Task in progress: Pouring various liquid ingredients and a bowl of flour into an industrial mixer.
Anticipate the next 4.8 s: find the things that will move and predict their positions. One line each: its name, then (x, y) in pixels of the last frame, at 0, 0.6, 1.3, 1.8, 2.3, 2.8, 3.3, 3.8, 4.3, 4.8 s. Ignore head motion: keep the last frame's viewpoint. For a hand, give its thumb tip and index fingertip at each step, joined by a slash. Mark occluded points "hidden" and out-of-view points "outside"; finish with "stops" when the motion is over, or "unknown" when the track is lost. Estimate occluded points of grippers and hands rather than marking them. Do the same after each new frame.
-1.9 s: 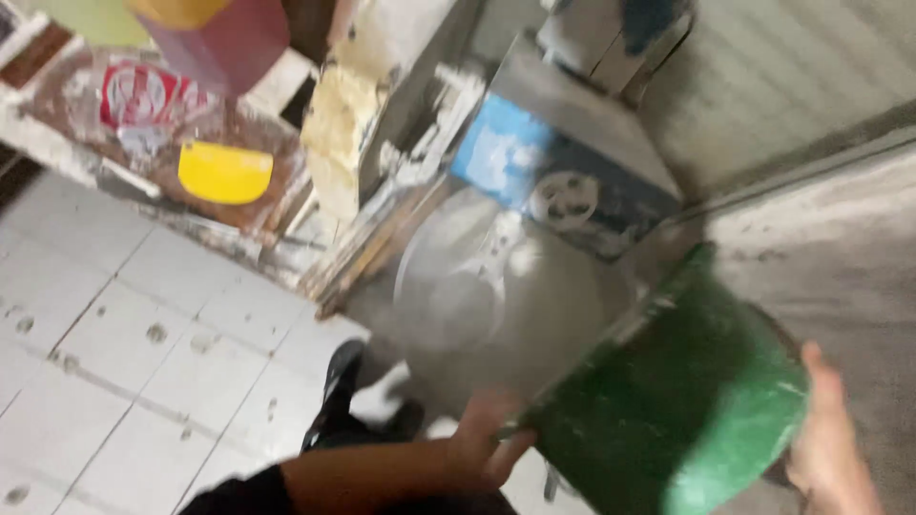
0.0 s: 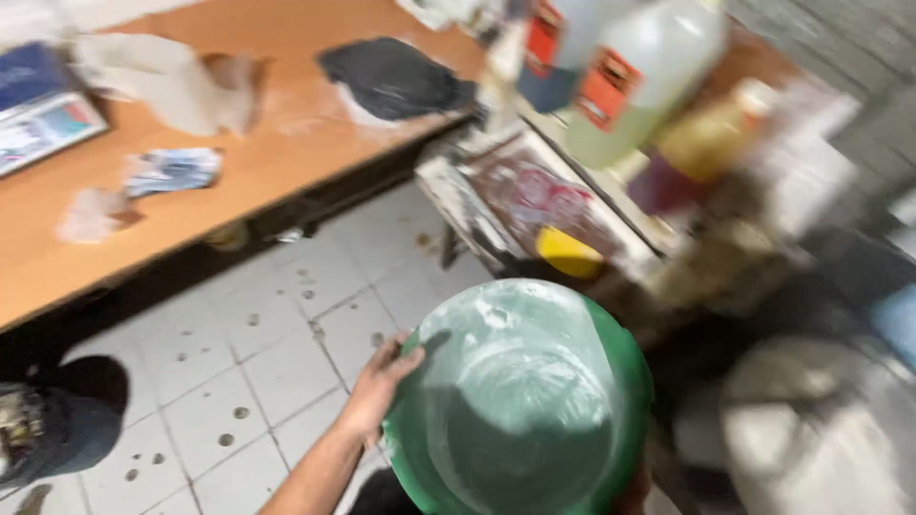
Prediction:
green plastic basin: (518, 401) (364, 234) (524, 267) (809, 438) (815, 408) (381, 259) (308, 159) (296, 9) (291, 14) (291, 14)
clear plastic bag: (238, 94) (238, 94) (238, 94) (238, 94) (238, 94) (238, 94) (238, 94) (238, 94) (238, 103) (241, 116)
left hand: (416, 352)/(416, 337) (183, 241)/(200, 222) (283, 254)/(295, 238) (358, 392)/(355, 360) (341, 405)/(333, 391) (281, 249)/(300, 241) (223, 153)/(228, 149) (177, 87)/(166, 67) (183, 124)/(184, 104) (244, 164)/(239, 155)
right hand: (615, 493)/(618, 465) (440, 203)/(440, 195) (589, 374)/(603, 370) outside outside (459, 302)/(465, 291) (376, 178)/(386, 192) (309, 35)/(321, 40) (271, 92)/(273, 88) (263, 107)/(265, 109)

